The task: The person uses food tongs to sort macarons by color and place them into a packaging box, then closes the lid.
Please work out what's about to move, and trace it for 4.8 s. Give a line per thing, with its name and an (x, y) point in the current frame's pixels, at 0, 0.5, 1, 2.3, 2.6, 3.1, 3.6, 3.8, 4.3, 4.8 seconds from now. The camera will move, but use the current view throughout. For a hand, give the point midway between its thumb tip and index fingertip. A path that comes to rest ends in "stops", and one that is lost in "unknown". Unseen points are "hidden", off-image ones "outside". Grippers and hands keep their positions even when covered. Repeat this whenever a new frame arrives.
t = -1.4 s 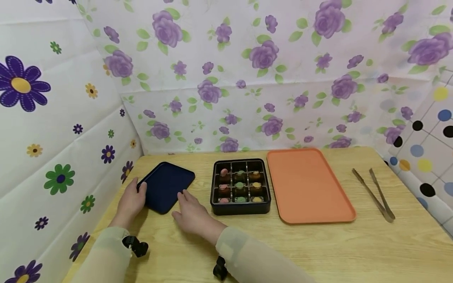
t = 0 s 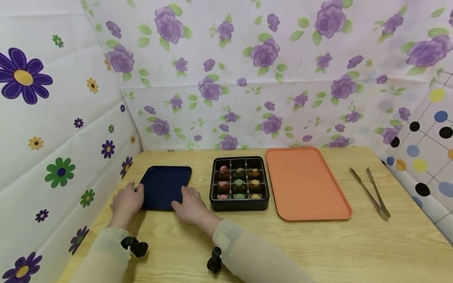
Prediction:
dark blue square box lid: (164, 187) (164, 188) (166, 173) (228, 155) (233, 152) (236, 147) (235, 140) (235, 139) (236, 137) (239, 142)
left hand: (137, 182) (136, 180) (136, 169) (197, 154) (203, 156) (207, 154) (206, 147) (206, 145) stops
right hand: (177, 192) (177, 188) (181, 173) (253, 152) (259, 152) (263, 151) (263, 145) (263, 145) (264, 144) (266, 142)

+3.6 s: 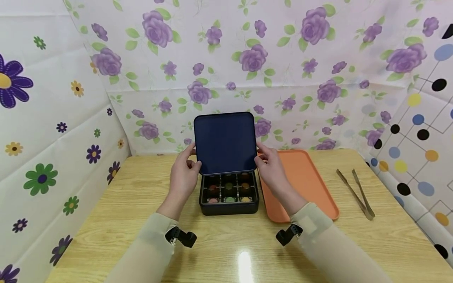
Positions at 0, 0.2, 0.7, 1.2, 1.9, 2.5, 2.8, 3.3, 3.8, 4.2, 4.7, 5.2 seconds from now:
dark blue square box lid: (225, 143) (225, 142) (225, 140) (229, 145) (231, 166) (230, 177) (229, 179) (227, 180) stops
left hand: (196, 151) (195, 149) (194, 146) (192, 148) (199, 161) (201, 174) (202, 175) (200, 177) (200, 179) (200, 173) (207, 169) (207, 172)
right hand: (252, 148) (252, 148) (253, 147) (256, 145) (254, 153) (248, 166) (245, 171) (244, 174) (244, 176) (246, 168) (242, 166) (242, 168)

